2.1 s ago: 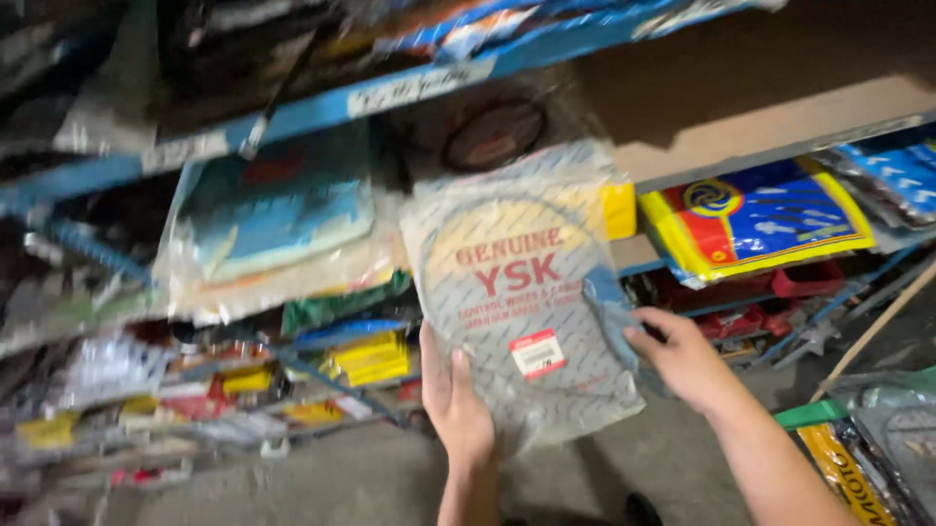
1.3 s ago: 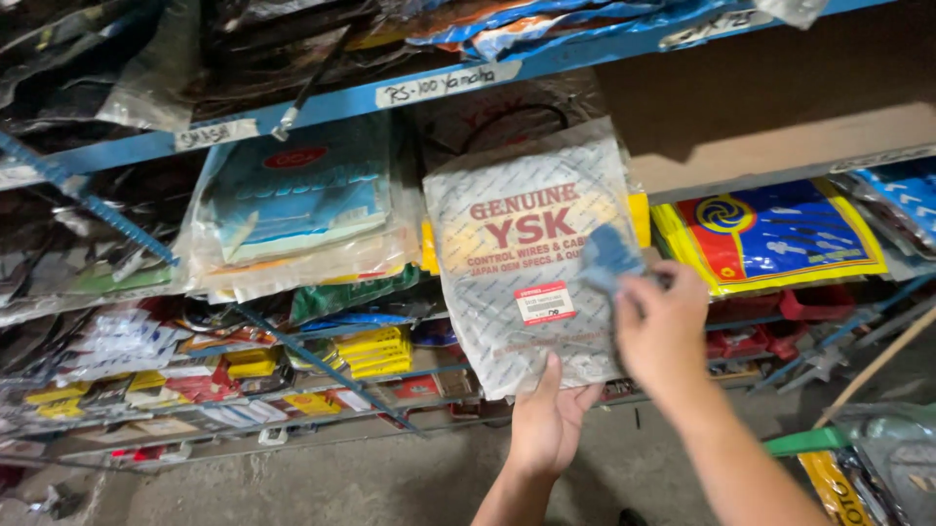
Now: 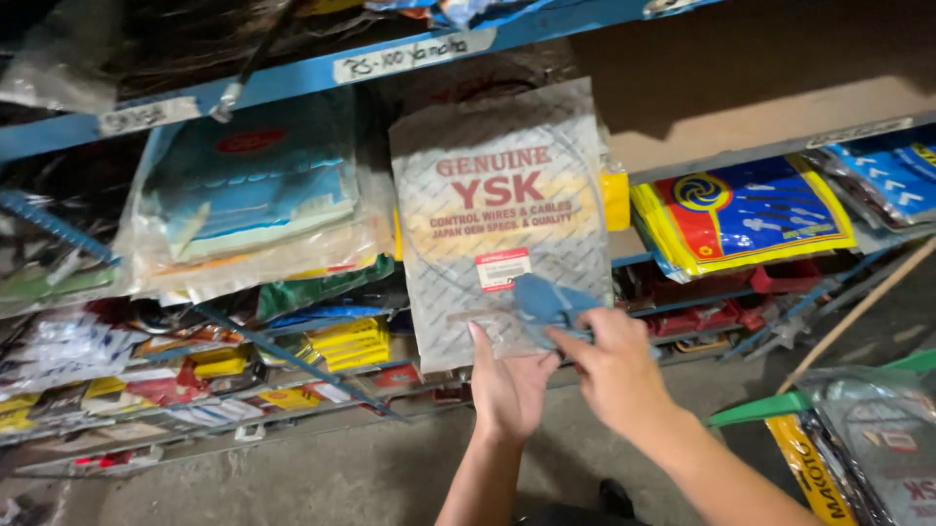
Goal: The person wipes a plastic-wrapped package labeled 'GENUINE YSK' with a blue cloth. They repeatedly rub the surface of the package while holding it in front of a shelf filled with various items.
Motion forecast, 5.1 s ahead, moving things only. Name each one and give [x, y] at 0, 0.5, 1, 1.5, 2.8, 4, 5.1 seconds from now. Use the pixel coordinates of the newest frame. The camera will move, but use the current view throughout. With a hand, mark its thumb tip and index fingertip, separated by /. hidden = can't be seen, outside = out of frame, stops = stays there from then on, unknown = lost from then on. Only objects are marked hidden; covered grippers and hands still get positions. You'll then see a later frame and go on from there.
GENUINE YSK plastic cable package: [505, 226] [510, 222] [515, 227] [511, 224] [521, 223] [525, 244] [537, 294]
blue cloth: [553, 307] [481, 284] [464, 285] [455, 283] [581, 229] [573, 126] [489, 315]
left hand: [471, 324]/[522, 297] [481, 323]/[507, 279] [537, 348]/[523, 303] [528, 331]/[502, 296] [458, 324]/[429, 271] [490, 313]/[443, 262] [480, 338]/[461, 303]
right hand: [582, 359]/[550, 330] [507, 321]/[477, 301] [493, 322]/[466, 306] [488, 323]/[451, 322] [584, 271]/[585, 250] [578, 174]/[566, 144] [528, 373]/[495, 347]

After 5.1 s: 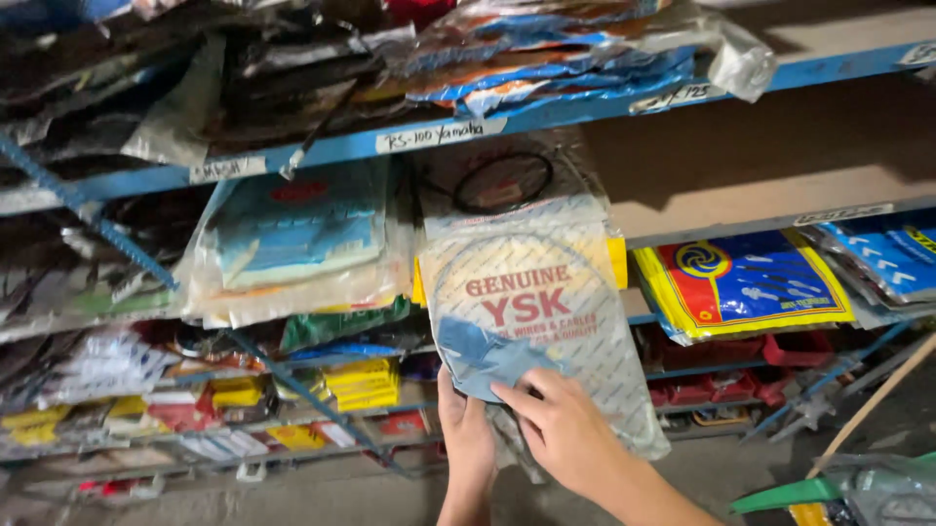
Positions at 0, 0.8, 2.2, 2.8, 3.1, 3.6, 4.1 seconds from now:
GENUINE YSK plastic cable package: [538, 345] [515, 338] [529, 323] [521, 321] [533, 315] [545, 371] [579, 400]
blue cloth: [490, 359] [567, 319] [449, 281] [472, 235] [444, 313] [483, 366] [553, 404]
left hand: [481, 382]/[466, 349] [466, 376]/[462, 353] [482, 369]/[469, 341] [484, 371]/[450, 330] [483, 369]/[457, 334] [495, 418]/[467, 366] [540, 477]/[503, 414]
right hand: [523, 419]/[494, 391] [582, 376]/[569, 349] [488, 298]/[473, 277] [502, 262]/[486, 246] [475, 341]/[462, 339] [519, 406]/[495, 385] [602, 454]/[569, 429]

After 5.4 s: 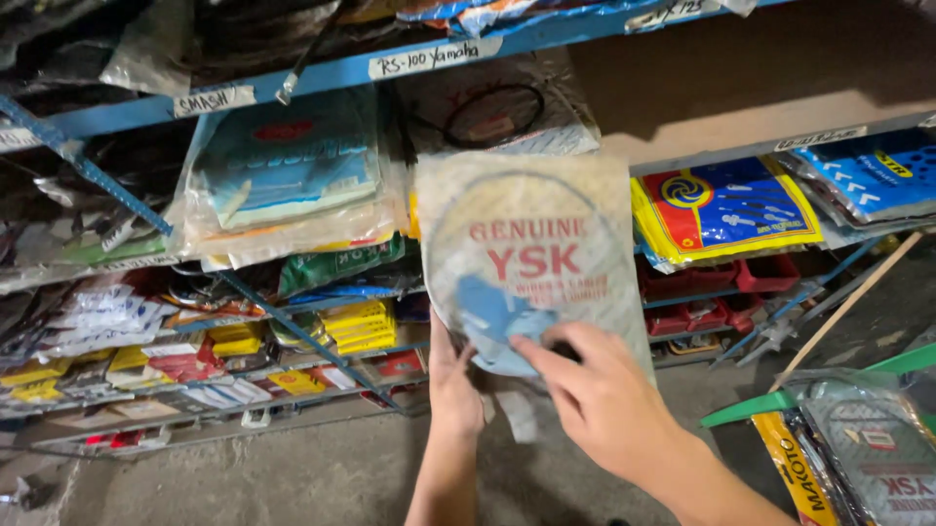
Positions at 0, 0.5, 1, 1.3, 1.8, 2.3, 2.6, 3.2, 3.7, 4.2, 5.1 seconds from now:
GENUINE YSK plastic cable package: [534, 285] [506, 250] [528, 241] [525, 243] [525, 251] [534, 243] [537, 247] [531, 246] [532, 249] [528, 250] [515, 249]
blue cloth: [500, 321] [518, 234] [534, 162] [455, 217] [470, 177] [480, 185] [519, 156] [491, 181] [434, 200] [529, 155] [497, 251]
left hand: [484, 353]/[446, 294] [459, 284]/[423, 260] [477, 300]/[440, 258] [489, 296]/[440, 267] [477, 297]/[444, 262] [492, 294]/[454, 264] [494, 302]/[448, 267] [488, 302]/[451, 262] [488, 305]/[454, 262] [492, 309]/[454, 273] [480, 308]/[442, 275]
right hand: [549, 381]/[514, 343] [535, 272]/[521, 257] [552, 196]/[544, 157] [473, 249]/[454, 217] [479, 229]/[464, 189] [501, 236]/[489, 192] [538, 207]/[535, 158] [514, 215]/[509, 207] [448, 231]/[431, 214] [526, 205]/[521, 182] [515, 279]/[498, 264]

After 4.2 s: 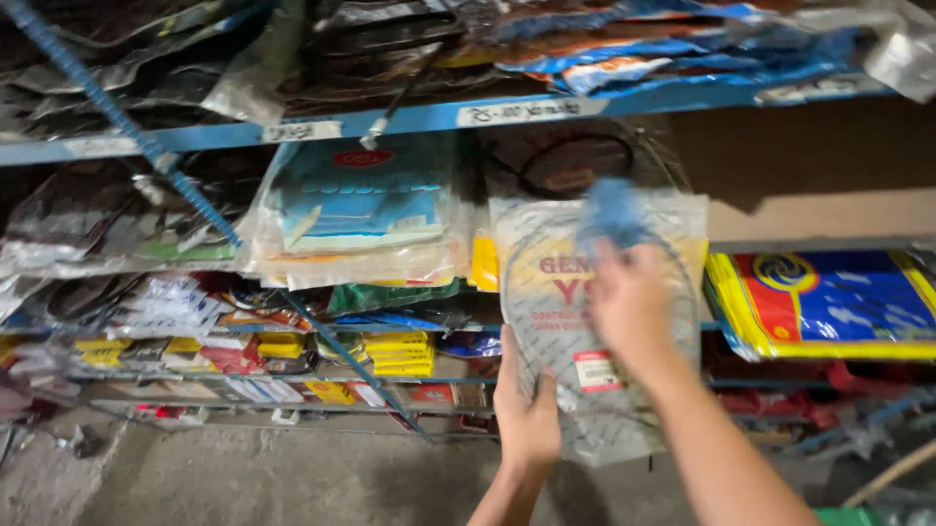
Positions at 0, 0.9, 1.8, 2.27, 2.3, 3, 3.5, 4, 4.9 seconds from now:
blue cloth: [613, 219] [561, 318] [577, 317] [595, 316] [592, 315] [610, 306] [597, 300] [601, 298] [609, 305]
left hand: [546, 380]/[511, 332] [534, 377]/[498, 332] [534, 384]/[529, 354] [533, 385]/[527, 351] [532, 384]/[526, 352] [541, 390]/[536, 353] [542, 388]/[540, 351] stops
right hand: [600, 272]/[599, 246] [578, 353]/[561, 332] [578, 380]/[568, 328] [596, 372]/[589, 327] [591, 373]/[584, 329] [615, 355]/[602, 310] [601, 348]/[592, 308] [609, 341]/[599, 307] [620, 345]/[609, 312]

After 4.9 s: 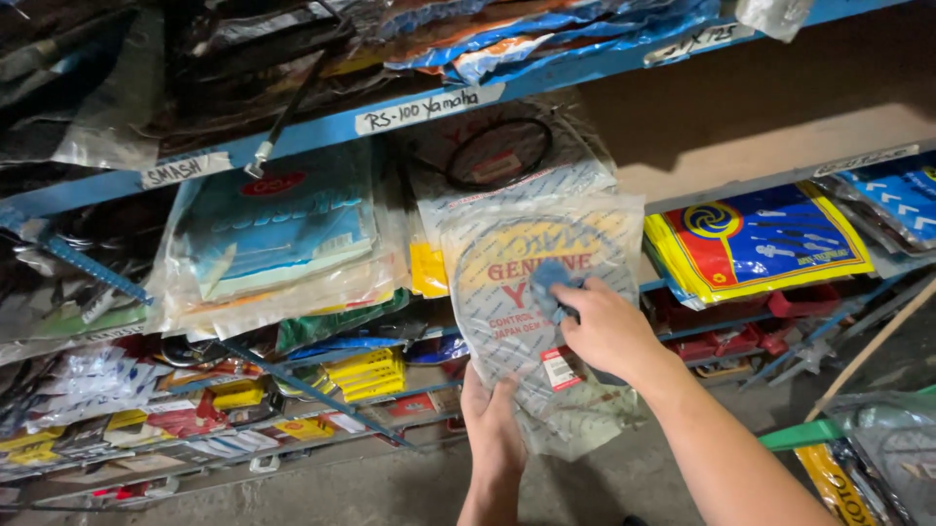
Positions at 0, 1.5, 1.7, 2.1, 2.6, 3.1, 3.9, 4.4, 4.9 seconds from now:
blue cloth: [554, 285] [541, 287] [546, 276] [548, 275] [591, 274] [547, 280] [550, 291] [554, 283] [546, 301]
left hand: [512, 381]/[500, 342] [512, 358]/[502, 320] [514, 359]/[504, 323] [516, 360]/[509, 326] [508, 365]/[503, 328] [511, 362]/[502, 324] stops
right hand: [571, 322]/[556, 292] [555, 324]/[540, 293] [556, 322]/[541, 289] [559, 322]/[545, 281] [593, 286]/[588, 253] [558, 324]/[540, 292] [564, 308]/[534, 289] [570, 306]/[536, 279] [578, 313]/[537, 297]

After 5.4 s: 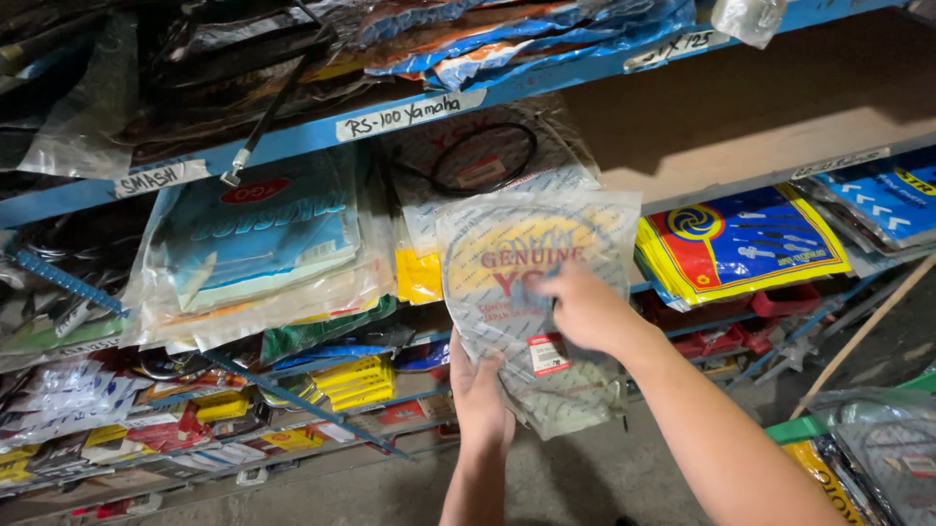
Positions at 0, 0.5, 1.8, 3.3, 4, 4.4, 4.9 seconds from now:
GENUINE YSK plastic cable package: [538, 307] [545, 312] [519, 287] [536, 279] [539, 282] [538, 280] [511, 265]
blue cloth: [541, 289] [597, 297] [537, 195] [483, 218] [516, 248] [547, 333] [587, 383]
left hand: [498, 362]/[469, 315] [493, 366]/[470, 319] [475, 343]/[437, 302] [476, 325]/[450, 281] [466, 309]/[451, 283] [478, 320]/[453, 289] [438, 302]/[410, 268]
right hand: [560, 303]/[525, 291] [610, 279]/[579, 266] [485, 256]/[494, 207] [452, 274]/[448, 232] [491, 293]/[482, 259] [541, 393]/[528, 357] [570, 385]/[572, 337]

